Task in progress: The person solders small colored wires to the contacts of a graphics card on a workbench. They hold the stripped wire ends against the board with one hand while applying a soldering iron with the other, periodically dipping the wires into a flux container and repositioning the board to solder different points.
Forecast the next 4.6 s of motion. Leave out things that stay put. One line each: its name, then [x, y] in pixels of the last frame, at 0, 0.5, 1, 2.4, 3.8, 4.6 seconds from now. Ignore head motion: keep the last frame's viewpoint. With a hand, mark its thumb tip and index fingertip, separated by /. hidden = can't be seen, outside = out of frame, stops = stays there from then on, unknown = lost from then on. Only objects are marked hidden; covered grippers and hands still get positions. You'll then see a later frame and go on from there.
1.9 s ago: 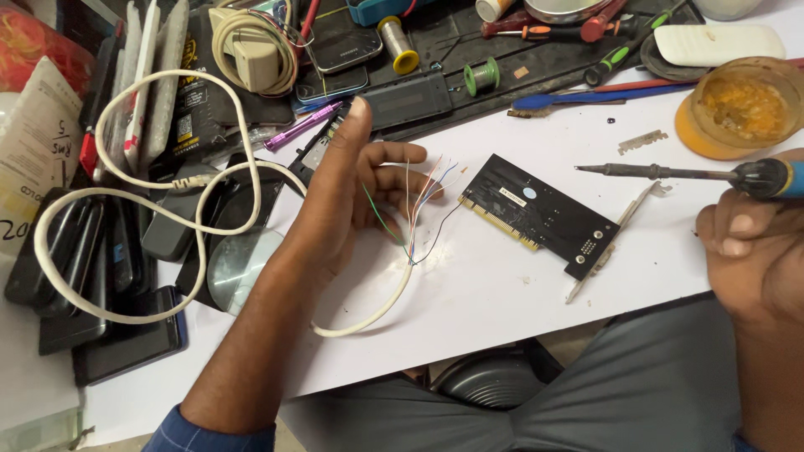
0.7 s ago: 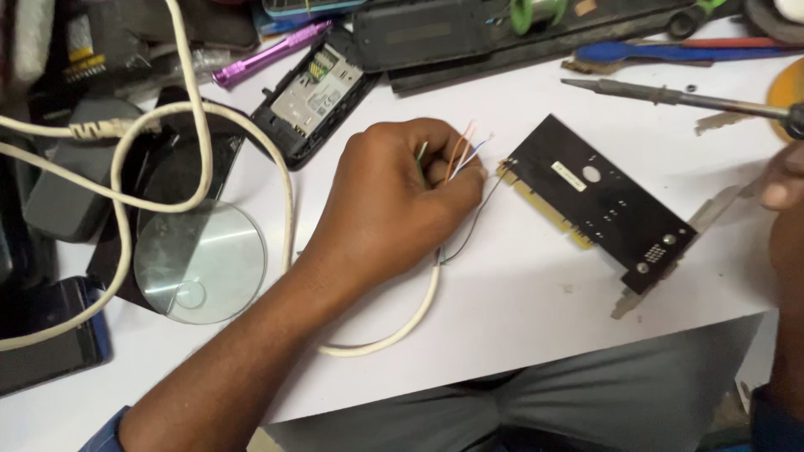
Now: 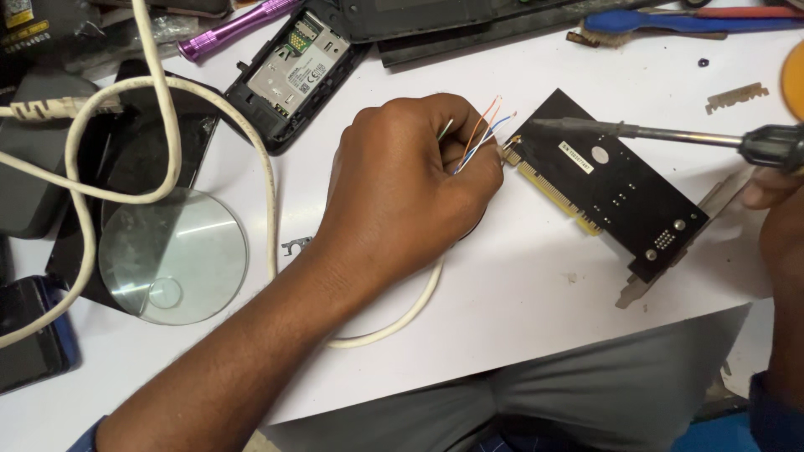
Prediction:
blue and yellow soldering iron: [747, 144] [724, 150] [717, 154] [707, 158] [692, 186] [697, 178]
right hand: [773, 160]/[744, 169] [790, 162]/[755, 166] [792, 147]/[761, 143] [759, 197]/[750, 173] [750, 220]/[755, 193] [750, 200]/[752, 179]

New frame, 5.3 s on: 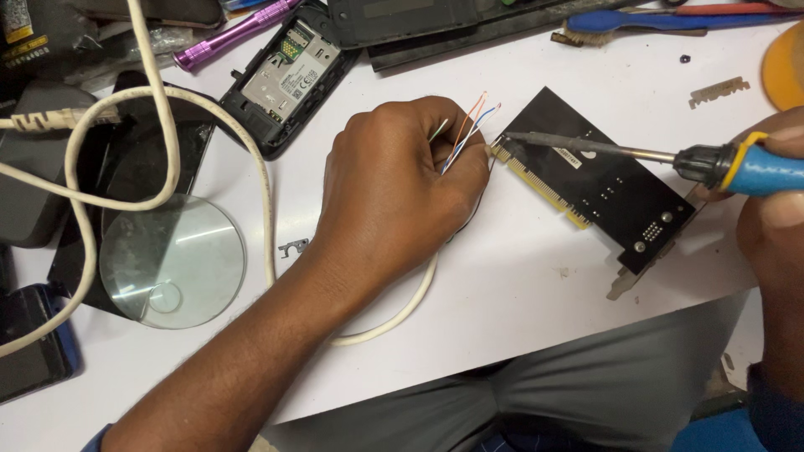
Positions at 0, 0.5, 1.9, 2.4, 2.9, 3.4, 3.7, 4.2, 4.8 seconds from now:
right hand: [734, 184]/[736, 173] [742, 176]/[743, 159] [747, 182]/[735, 169] [745, 186]/[735, 174] [734, 170]/[744, 162] [744, 176]/[729, 175] [749, 173]/[740, 162] [745, 170]/[742, 155] [759, 182]/[751, 161]

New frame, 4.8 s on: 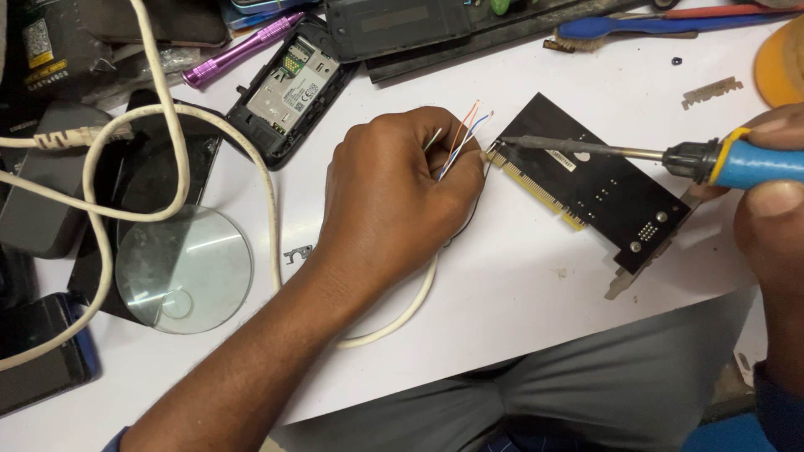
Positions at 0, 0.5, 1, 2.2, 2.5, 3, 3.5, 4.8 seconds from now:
blue and yellow soldering iron: [678, 158] [682, 158] [721, 137] [739, 109] [775, 32] outside outside [642, 78]
black graphics card: [588, 185] [588, 185] [588, 185] [588, 185] [588, 185] [588, 185] [588, 185] [571, 164]
white cable with colored wire ends: [445, 169] [444, 170] [447, 165] [445, 153] [446, 150] [445, 151] [445, 149] [442, 155]
right hand: [761, 177]/[753, 156] [758, 177]/[756, 156] [772, 150]/[759, 137] [761, 140]/[741, 133] [758, 156]/[748, 150] [755, 149]/[754, 145] [679, 156]/[714, 125] [567, 211]/[601, 142]

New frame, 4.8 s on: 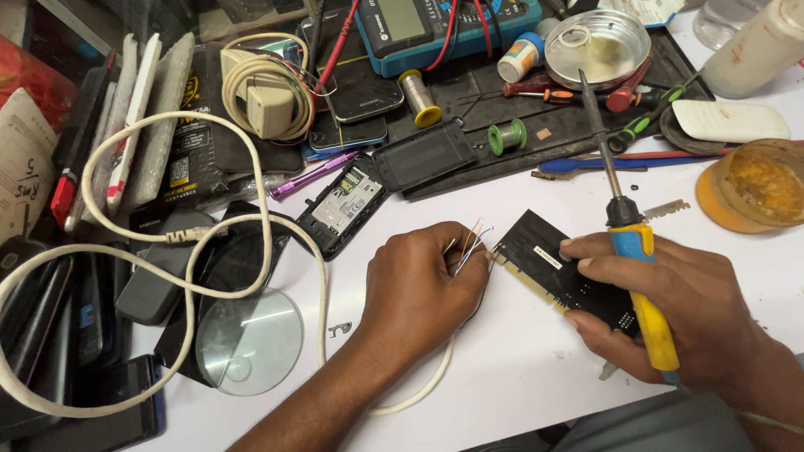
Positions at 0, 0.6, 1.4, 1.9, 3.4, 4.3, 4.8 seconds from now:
blue and yellow soldering iron: [623, 213] [666, 208] [708, 240] [687, 235] [695, 269] stops
white cable with colored wire ends: [459, 266] [461, 265] [463, 249] [463, 252] [447, 275] stops
right hand: [574, 321]/[594, 264] [638, 295]/[650, 259] outside/[759, 240] [788, 245]/[749, 238] [792, 312]/[708, 323] [783, 301]/[683, 344] [785, 303]/[690, 331]

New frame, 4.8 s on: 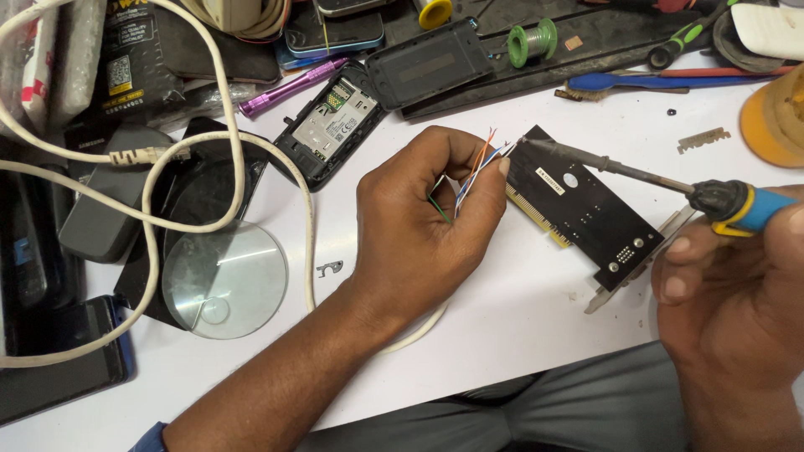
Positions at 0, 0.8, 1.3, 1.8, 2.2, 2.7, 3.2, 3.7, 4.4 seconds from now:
blue and yellow soldering iron: [703, 196] [705, 196] [705, 197] [706, 197] [702, 198] [705, 198] [692, 223] [656, 239] [651, 240]
white cable with colored wire ends: [461, 193] [462, 193] [461, 193] [460, 192] [462, 194] [462, 194] [440, 180] stops
left hand: [499, 170]/[488, 167] [500, 171]/[490, 170] [499, 169]/[489, 168] [498, 169]/[488, 168] [500, 171]/[490, 171] [501, 172]/[490, 171] [469, 148]/[462, 159] stops
right hand: [798, 227]/[694, 257] [799, 234]/[704, 253] [798, 229]/[706, 249] [797, 226]/[706, 248] [794, 229]/[696, 252] [800, 225]/[703, 248] [752, 250]/[716, 247] [693, 266]/[718, 248] [684, 266]/[713, 238]

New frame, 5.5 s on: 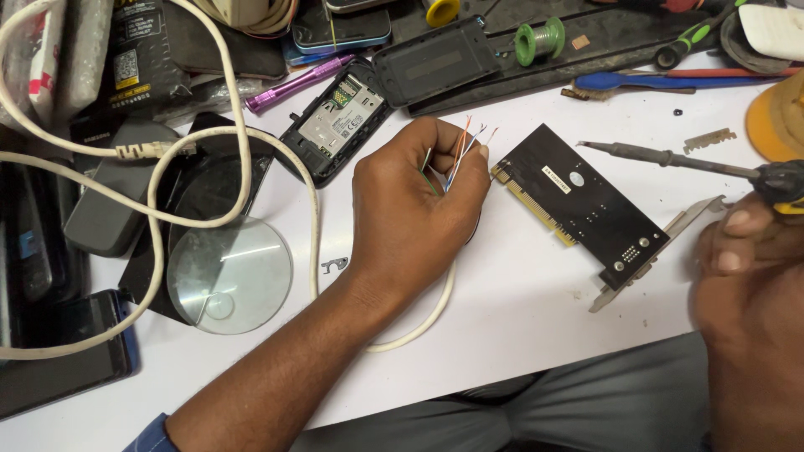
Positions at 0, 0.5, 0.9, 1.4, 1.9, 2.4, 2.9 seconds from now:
blue and yellow soldering iron: [766, 180] [770, 180] [772, 182] [773, 176] [728, 156] [706, 174] [717, 173]
left hand: [478, 153]/[470, 162] [479, 154]/[470, 164] [481, 155]/[469, 165] [482, 164]/[472, 165] [481, 174]/[472, 173] [486, 176]/[474, 176] [486, 167]/[483, 162]
right hand: [779, 201]/[756, 212] outside/[752, 213] [801, 196]/[747, 215] [777, 193]/[737, 212] [755, 176]/[736, 196] [740, 182]/[740, 201] [760, 186]/[741, 211]

